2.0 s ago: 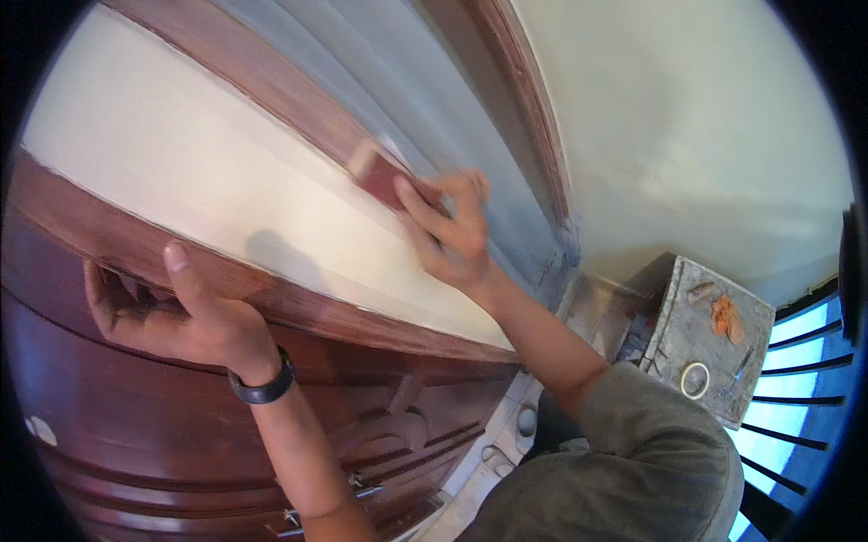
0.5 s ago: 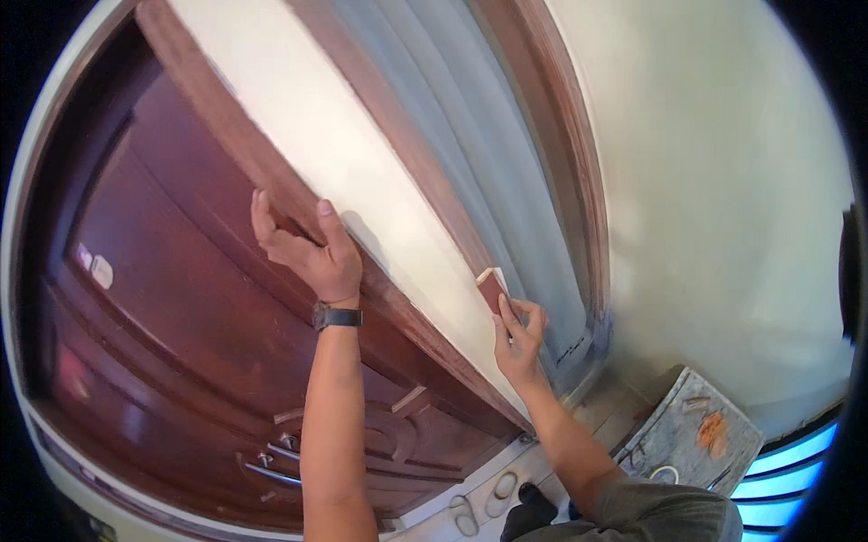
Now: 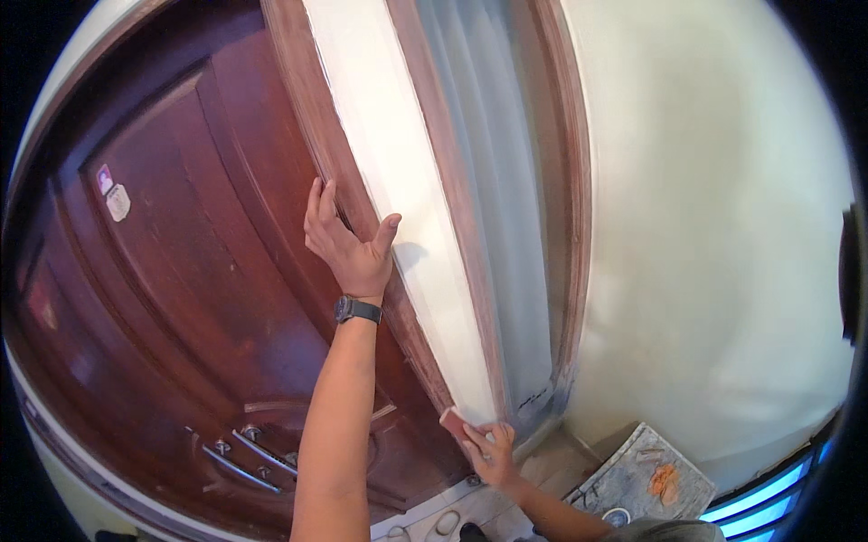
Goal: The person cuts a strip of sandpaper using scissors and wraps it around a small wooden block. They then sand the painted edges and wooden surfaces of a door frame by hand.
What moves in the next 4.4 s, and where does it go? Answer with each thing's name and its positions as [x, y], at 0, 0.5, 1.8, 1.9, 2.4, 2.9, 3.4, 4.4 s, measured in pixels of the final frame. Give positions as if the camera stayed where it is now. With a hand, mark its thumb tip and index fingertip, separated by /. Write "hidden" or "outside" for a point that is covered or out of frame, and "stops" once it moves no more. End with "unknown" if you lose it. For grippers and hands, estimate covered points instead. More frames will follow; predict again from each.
wooden block wrapped in red sandpaper: [457, 425] [484, 412] [504, 410] [508, 407] [510, 402] [512, 402] [512, 389] [542, 435]
left hand: [396, 215]/[327, 184] [389, 207]/[320, 180] [384, 205]/[311, 177] [388, 205]/[314, 177] [383, 203]/[315, 172] [382, 202]/[317, 176] [376, 199]/[318, 175] [530, 429]/[525, 395]
right hand: [464, 444]/[463, 426] [487, 431]/[488, 415] [510, 411]/[501, 409] [516, 408]/[505, 405] [519, 406]/[507, 397] [518, 406]/[507, 395] [509, 405]/[515, 383] [553, 454]/[561, 425]

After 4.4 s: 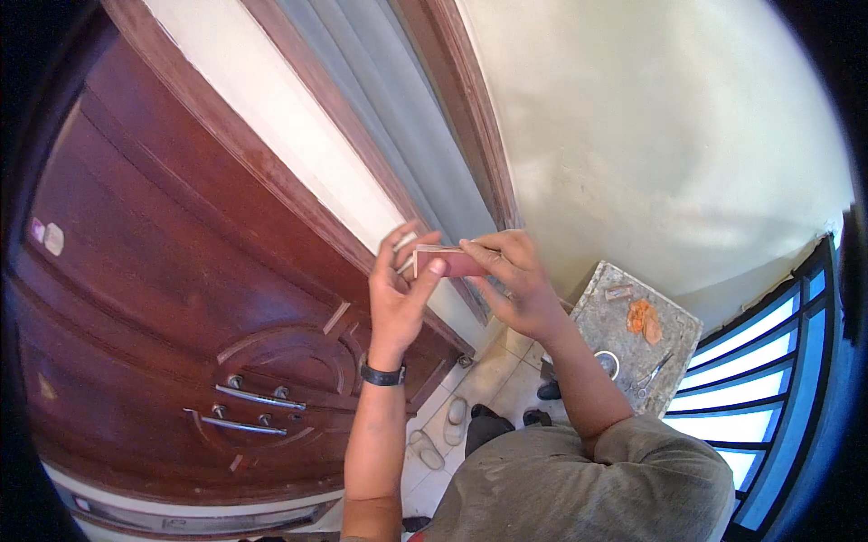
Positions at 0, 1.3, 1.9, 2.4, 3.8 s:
wooden block wrapped in red sandpaper: [450, 262] [460, 312] [409, 197] [405, 205] [375, 197]
left hand: [434, 256]/[420, 226] [452, 297]/[448, 296] [337, 210]/[322, 177] [326, 178]/[303, 155] [296, 184]/[283, 165]
right hand: [475, 282]/[463, 244] [468, 327]/[465, 294] [409, 214]/[412, 186] [399, 215]/[401, 197] [383, 212]/[380, 197]

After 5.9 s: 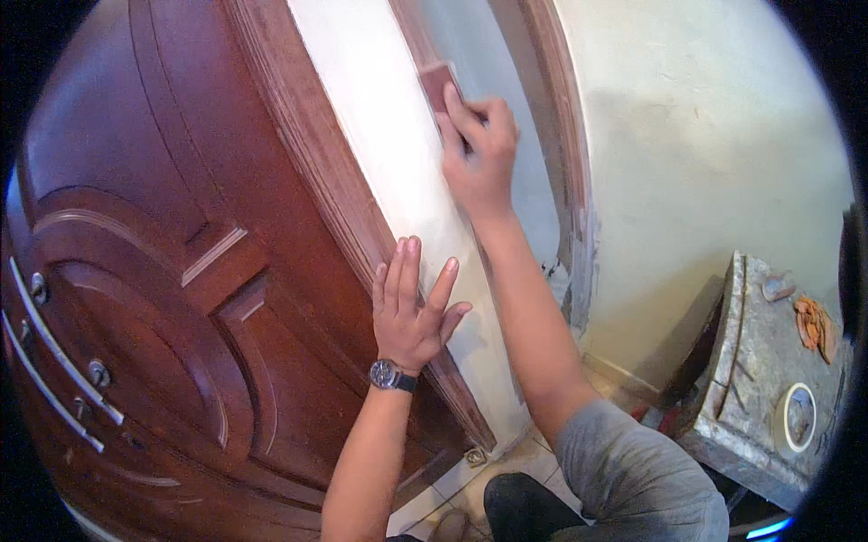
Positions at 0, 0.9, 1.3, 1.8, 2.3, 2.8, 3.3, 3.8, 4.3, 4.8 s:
wooden block wrapped in red sandpaper: [442, 95] [495, 269] [452, 86] [469, 168] [498, 251] [489, 240] [479, 216] [468, 190] [481, 228] [508, 320]
left hand: [463, 306]/[445, 261] [462, 290]/[438, 249] [465, 292]/[438, 250] [474, 302]/[438, 254] [475, 300]/[439, 258] [469, 296]/[437, 259] [463, 290]/[435, 254] [443, 283]/[430, 252] [423, 278]/[422, 249] [430, 276]/[421, 248]
right hand: [445, 142]/[447, 105] [487, 277]/[491, 256] [434, 82]/[433, 58] [460, 194]/[467, 163] [487, 267]/[493, 241] [479, 257]/[485, 229] [441, 114]/[443, 84] [466, 222]/[470, 192] [470, 250]/[477, 222] [495, 327]/[502, 307]

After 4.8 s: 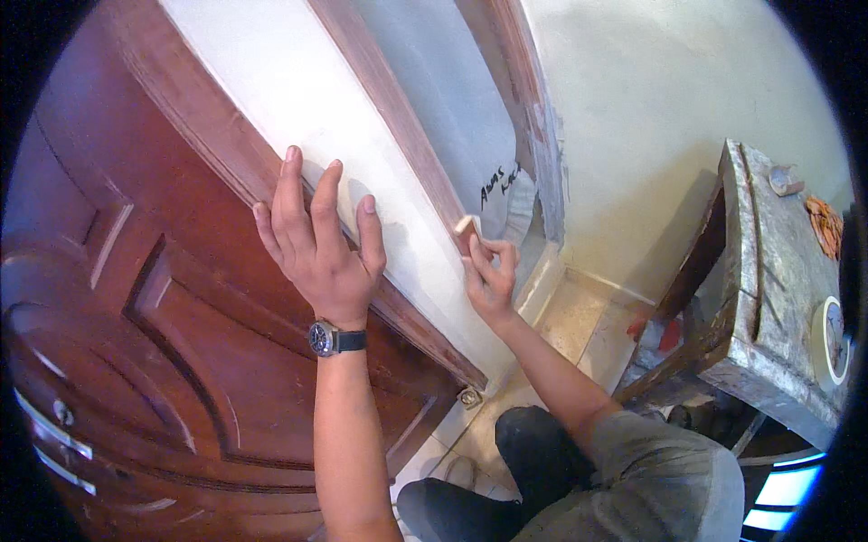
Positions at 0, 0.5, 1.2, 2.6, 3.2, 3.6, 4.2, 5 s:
wooden block wrapped in red sandpaper: [471, 238] [431, 179] [483, 253] [479, 244] [477, 245] [473, 235] [463, 247] hidden
left hand: [351, 198]/[329, 163] [352, 202]/[329, 168] [354, 193]/[329, 162] [348, 203]/[319, 171] [342, 211]/[309, 176] [348, 203]/[314, 167] [336, 205]/[309, 173] [349, 219]/[316, 186]
right hand: [457, 250]/[459, 224] [430, 206]/[431, 178] [469, 267]/[471, 244] [463, 258]/[468, 236] [459, 259]/[463, 234] [461, 254]/[462, 231] [462, 270]/[458, 248] [395, 133]/[387, 99]

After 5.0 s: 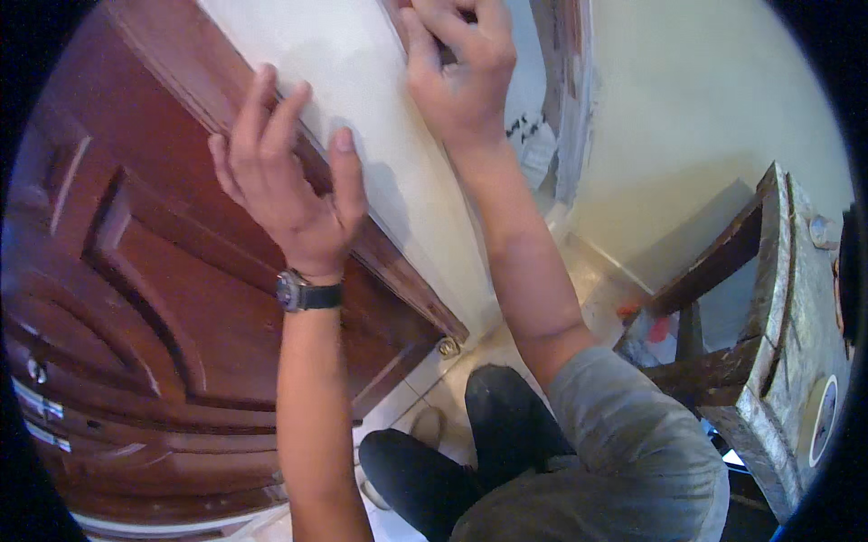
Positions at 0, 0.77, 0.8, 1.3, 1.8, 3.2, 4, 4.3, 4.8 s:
wooden block wrapped in red sandpaper: hidden outside outside outside hidden [443, 63] [424, 2] [454, 73] [486, 166]
left hand: [338, 132]/[299, 88] [346, 125]/[321, 81] [341, 128]/[316, 84] [348, 128]/[322, 82] [357, 130]/[331, 85] [335, 130]/[292, 84] [335, 134]/[299, 88] [354, 130]/[317, 85] [345, 132]/[306, 84]

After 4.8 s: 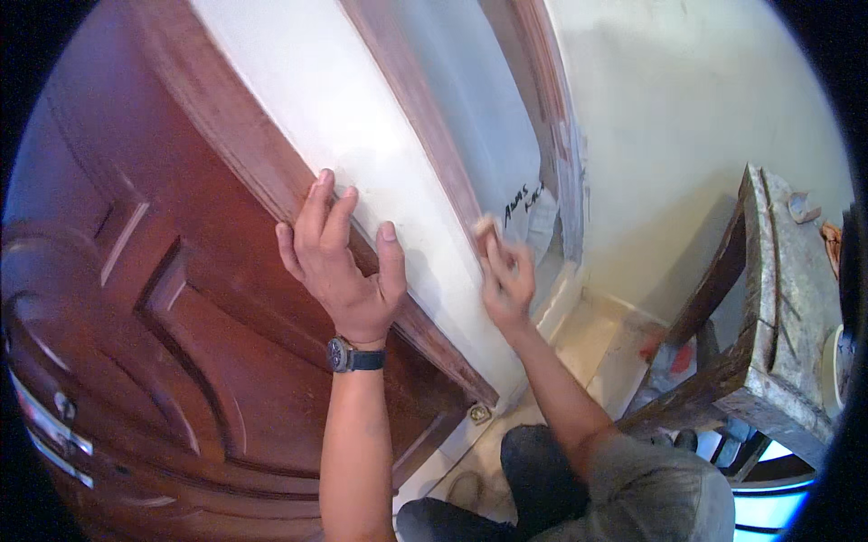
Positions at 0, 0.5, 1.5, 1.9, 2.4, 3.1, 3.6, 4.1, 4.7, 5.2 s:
wooden block wrapped in red sandpaper: [491, 240] [503, 289] [444, 183] [451, 190] [412, 109] [491, 247] [484, 252] [488, 264] [499, 276] [484, 251]
left hand: [379, 226]/[346, 188] [358, 223]/[327, 190] [364, 253]/[327, 228] [370, 254]/[328, 230] [386, 251]/[337, 219] [380, 257]/[329, 229] [377, 258]/[325, 234] [376, 257]/[320, 234] [376, 263]/[310, 241] [381, 265]/[302, 248]
right hand: [477, 256]/[476, 231] [490, 306]/[492, 286] [453, 233]/[453, 190] [456, 235]/[453, 198] [432, 166]/[423, 128] [483, 267]/[482, 237] [470, 275]/[474, 244] [479, 287]/[484, 259] [484, 293]/[490, 271] [473, 273]/[472, 249]

